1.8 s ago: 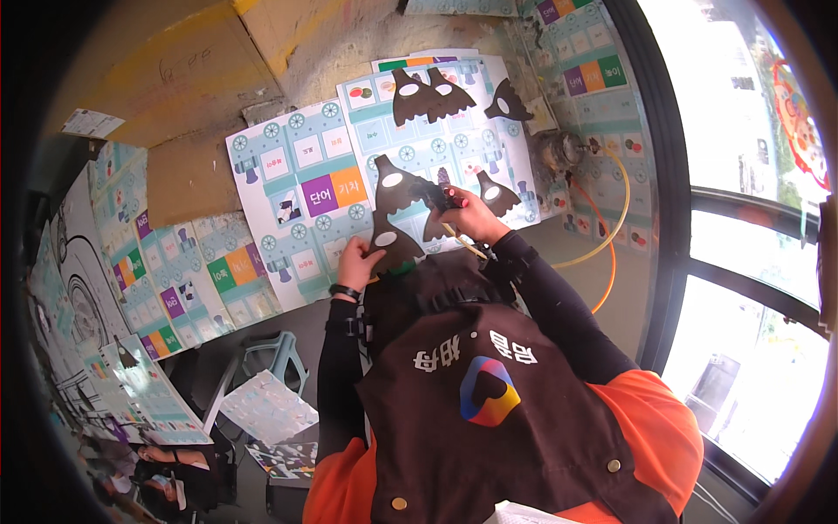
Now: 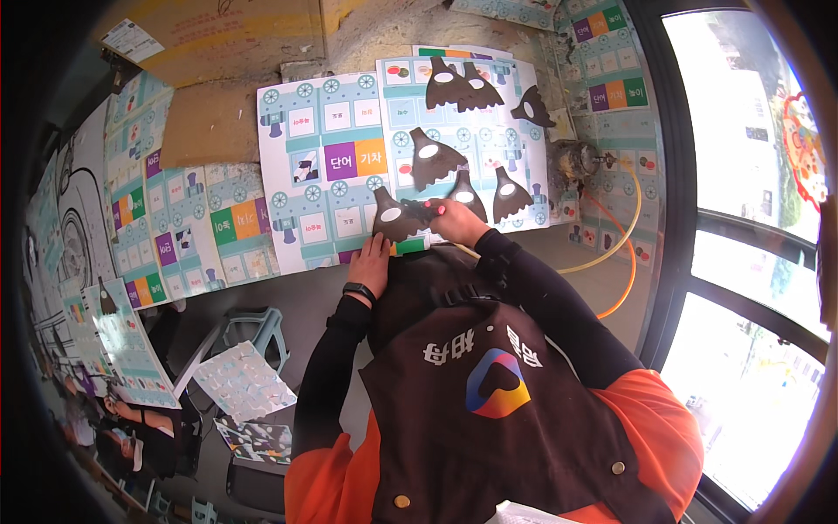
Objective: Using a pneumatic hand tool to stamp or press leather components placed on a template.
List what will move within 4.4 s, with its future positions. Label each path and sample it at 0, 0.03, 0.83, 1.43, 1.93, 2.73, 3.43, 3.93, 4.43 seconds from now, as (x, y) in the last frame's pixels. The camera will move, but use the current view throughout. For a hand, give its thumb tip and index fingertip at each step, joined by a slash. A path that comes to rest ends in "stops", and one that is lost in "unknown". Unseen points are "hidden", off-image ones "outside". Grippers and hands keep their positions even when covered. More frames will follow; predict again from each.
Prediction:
black pneumatic spray gun: (419, 212) (419, 212) (422, 207) (477, 181) (533, 153) (544, 134) (427, 153) (431, 158) (437, 149)
dark brown leather piece: (395, 217) (395, 218) (395, 218) (395, 218) (387, 224) (304, 209) stops
dark brown leather piece: (445, 85) (445, 85) (445, 85) (445, 85) (445, 85) (442, 86) (404, 166) stops
left hand: (383, 266)/(387, 241) (383, 266)/(386, 241) (381, 263)/(386, 243) (382, 240)/(367, 235) (369, 246)/(356, 245) (424, 110)/(411, 112) (396, 186)/(389, 207) stops
right hand: (429, 222)/(432, 214) (427, 223)/(429, 216) (427, 219)/(431, 211) (480, 205)/(473, 194) (535, 174)/(528, 162) (545, 154)/(538, 141) (435, 169)/(434, 164) (441, 174)/(438, 172) (444, 161)/(441, 155)

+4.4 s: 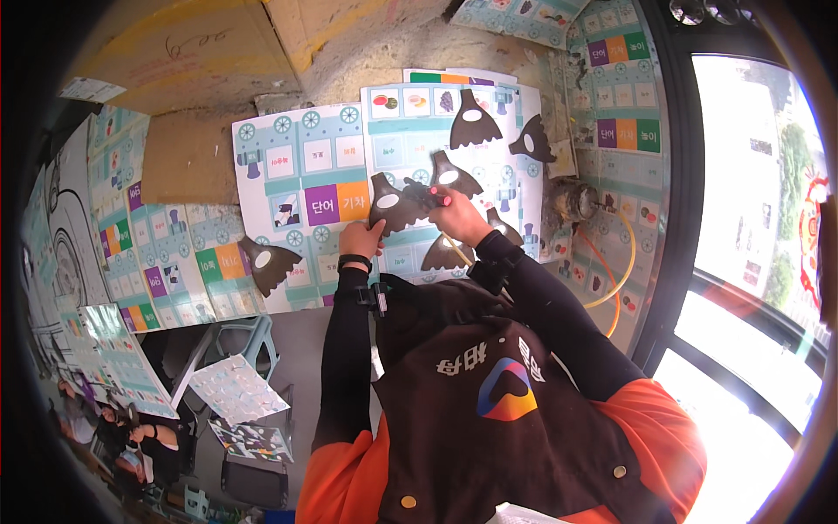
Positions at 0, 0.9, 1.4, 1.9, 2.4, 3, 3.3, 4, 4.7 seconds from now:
black pneumatic spray gun: (424, 196) (428, 204) (474, 195) (555, 221) (511, 207) (422, 200) (425, 206) (433, 200) (430, 201)
dark brown leather piece: (390, 204) (390, 205) (328, 202) (258, 230) stops
dark brown leather piece: (473, 122) (473, 122) (473, 122) (474, 121) (412, 181) (397, 206) stops
left hand: (385, 221)/(379, 242) (384, 221)/(377, 242) (322, 217)/(306, 232) (455, 141)/(432, 127) (391, 186)/(376, 195) (392, 223)/(387, 240) stops
right hand: (430, 211)/(428, 202) (435, 221)/(432, 214) (478, 220)/(471, 204) (551, 244)/(548, 227) (511, 230)/(504, 213) (432, 219)/(430, 209) (433, 223)/(429, 216) (444, 218)/(439, 210) (438, 221)/(434, 214)

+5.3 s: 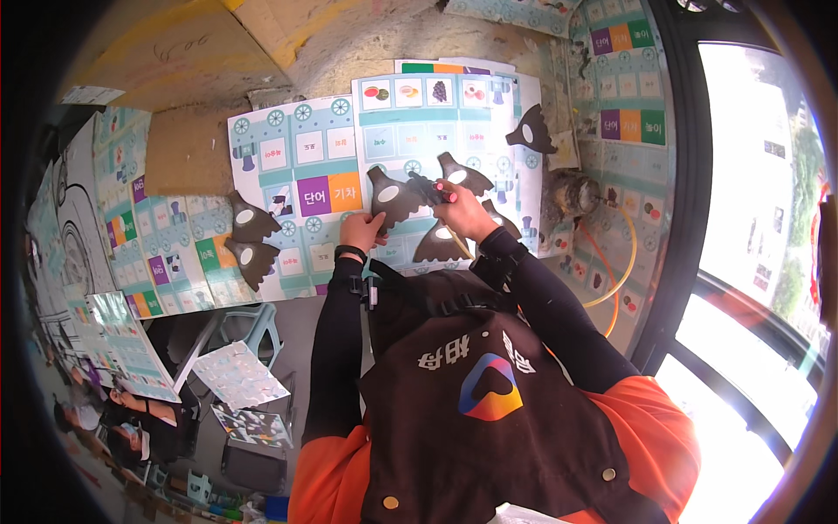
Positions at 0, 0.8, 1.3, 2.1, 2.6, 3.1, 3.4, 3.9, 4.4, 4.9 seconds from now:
black pneumatic spray gun: (429, 191) (599, 243) (590, 223) (443, 172) (431, 176) (437, 180) (442, 172) (442, 172) (439, 180) (460, 177)
dark brown leather piece: (392, 198) (290, 246) stops
dark brown leather piece: (530, 131) (531, 131) (516, 116) (403, 173) stops
left hand: (385, 214)/(381, 230) (504, 141)/(494, 129) (492, 118)/(491, 111) (397, 222)/(399, 204) stops
right hand: (440, 209)/(435, 200) (561, 269)/(562, 249) (560, 253)/(557, 230) (441, 195)/(439, 185) (438, 194)/(436, 187) (443, 197)/(441, 190) (445, 191)/(442, 181) (445, 191)/(441, 180) (445, 197)/(442, 185) (458, 196)/(455, 184)

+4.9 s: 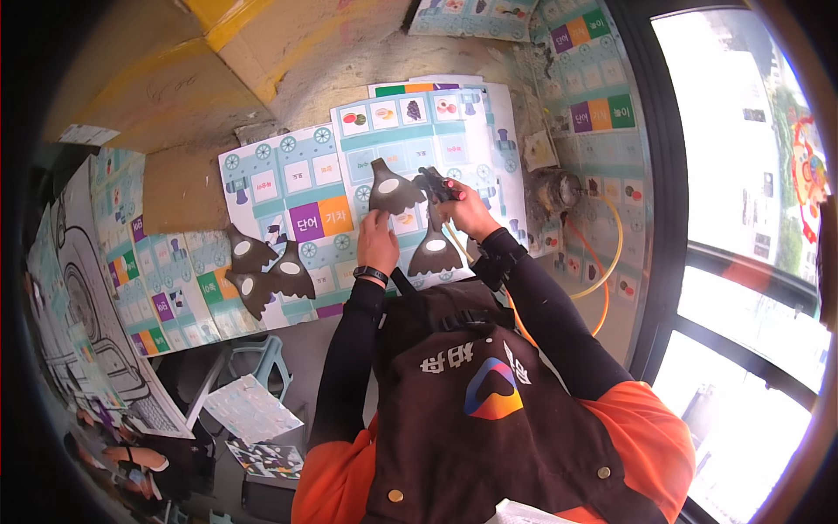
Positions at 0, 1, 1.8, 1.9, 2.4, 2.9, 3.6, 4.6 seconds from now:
black pneumatic spray gun: (437, 186) (543, 231) stops
dark brown leather piece: (251, 291) (251, 291) (251, 291) (251, 291) (251, 291) (251, 291) (251, 291) (397, 209)
dark brown leather piece: (289, 274) (289, 274) (289, 274) (289, 274) (289, 274) (267, 277) (366, 139) (366, 139)
dark brown leather piece: (392, 190) (386, 184) (425, 123) stops
dark brown leather piece: (443, 206) (443, 206) (483, 127) (477, 120) stops
left hand: (391, 235)/(386, 213) (355, 196)/(348, 192) (377, 144)/(366, 140) (356, 165)/(340, 155) (275, 292)/(255, 301) (295, 270)/(292, 290) (355, 187)/(353, 197) (376, 228)/(372, 214)
right hand: (442, 206)/(437, 196) (515, 234)/(519, 220) (490, 137)/(490, 130) (487, 128)/(491, 122) (513, 235)/(515, 228) (500, 243)/(499, 237) (516, 260)/(515, 254) (492, 247)/(504, 238)

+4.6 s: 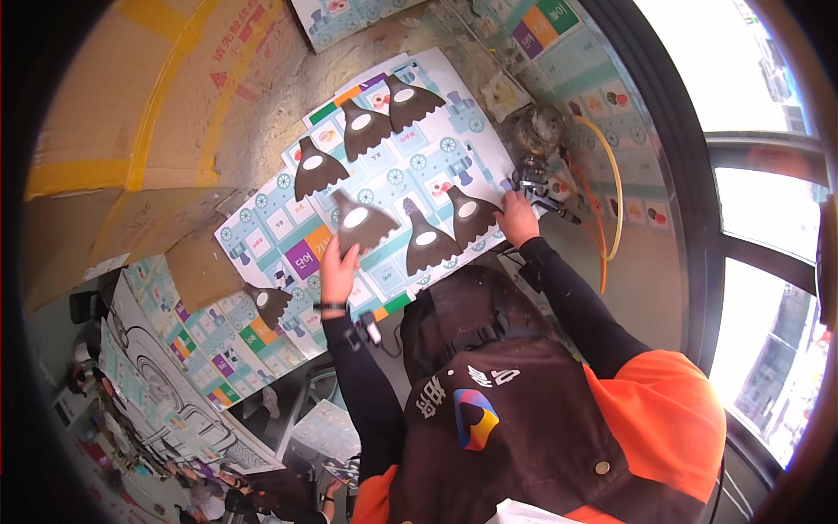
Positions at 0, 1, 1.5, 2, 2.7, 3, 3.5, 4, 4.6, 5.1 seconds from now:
dark brown leather piece: (361, 223) (412, 169) (412, 169) (412, 169) (415, 164) (409, 178) (323, 248) (275, 351) (289, 454) (277, 458)
dark brown leather piece: (270, 304) (277, 300) (267, 303) (319, 260) (367, 211) (368, 237) (301, 328) (283, 416) (320, 491) (312, 494)
dark brown leather piece: (316, 169) (316, 169) (316, 169) (316, 169) (323, 163) (309, 193) (242, 297) (238, 395) (300, 492) (297, 497)
dark brown leather piece: (364, 128) (364, 128) (364, 128) (364, 128) (375, 121) (356, 143) (255, 236) (228, 353) (271, 469) (265, 474)
dark brown leather piece: (410, 102) (410, 102) (410, 102) (410, 102) (421, 95) (401, 107) (276, 183) (221, 320) (246, 452) (238, 457)
dark brown leather piece: (471, 216) (471, 216) (471, 216) (471, 216) (480, 214) (481, 222) (412, 275) (336, 363) (303, 443) (282, 444)
printed teal and white template board: (393, 183) (393, 183) (393, 183) (395, 182) (407, 189) (405, 194) (327, 272) (285, 363) (308, 457) (296, 460)
left hand: (358, 245)/(352, 232) (287, 312)/(281, 322) (275, 313)/(262, 327) (323, 281)/(312, 274) (373, 347)/(368, 348) (413, 375)/(418, 377) (397, 381)/(400, 380) (420, 432)/(424, 428) (465, 425)/(465, 421) (444, 427)/(446, 421)
right hand: (496, 216)/(505, 202) (506, 213)/(511, 205) (497, 229)/(514, 212) (500, 230)/(504, 216) (503, 222)/(500, 204) (504, 218)/(499, 203) (461, 245)/(449, 229) (378, 320)/(364, 309) (319, 402)/(308, 398) (293, 405)/(283, 401)

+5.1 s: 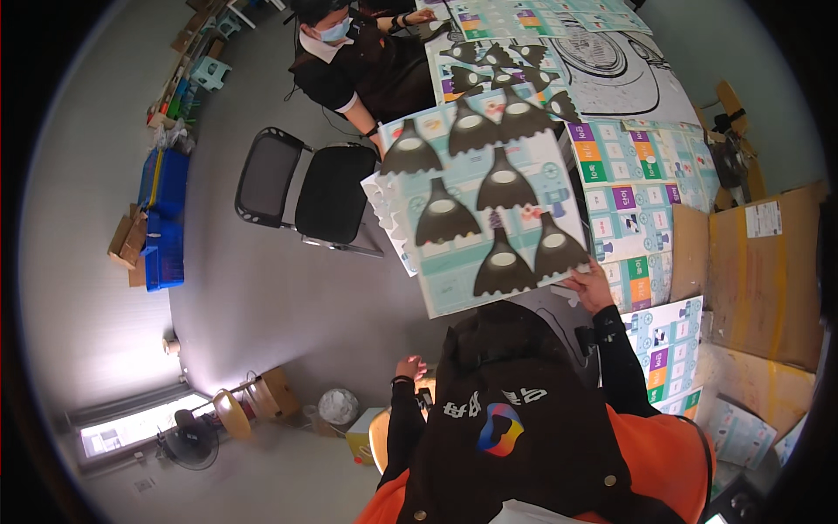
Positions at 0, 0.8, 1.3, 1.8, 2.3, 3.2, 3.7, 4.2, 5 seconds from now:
dark brown leather piece: (504, 183) (529, 192) (453, 222) (455, 214) (441, 215) (450, 213) stops
dark brown leather piece: (444, 215) (471, 207) (407, 233) (413, 219) (406, 222) (414, 222) stops
dark brown leather piece: (410, 151) (449, 145) (398, 191) (410, 184) (400, 184) (409, 183) stops
dark brown leather piece: (470, 128) (508, 136) (439, 182) (445, 180) (433, 180) (444, 180) stops
dark brown leather piece: (521, 117) (559, 133) (476, 179) (478, 178) (464, 180) (473, 178) stops
dark brown leather piece: (558, 249) (569, 261) (481, 271) (474, 257) (459, 257) (467, 255) stops
printed teal and white template board: (484, 203) (511, 207) (440, 230) (445, 221) (432, 219) (442, 218) stops
left hand: (418, 356)/(421, 356) (408, 356)/(409, 357) (353, 383)/(354, 385) (376, 404)/(375, 404) (368, 398)/(369, 399) (403, 324)/(402, 322) (434, 326)/(434, 321) (434, 358)/(432, 356) (449, 313)/(447, 310)
right hand: (571, 272)/(572, 253) (580, 288)/(584, 271) (494, 292)/(498, 280) (489, 281)/(493, 273) (469, 283)/(468, 280) (549, 308)/(543, 314) (567, 304)/(562, 306) (566, 293)/(560, 293) (581, 288)/(582, 290)

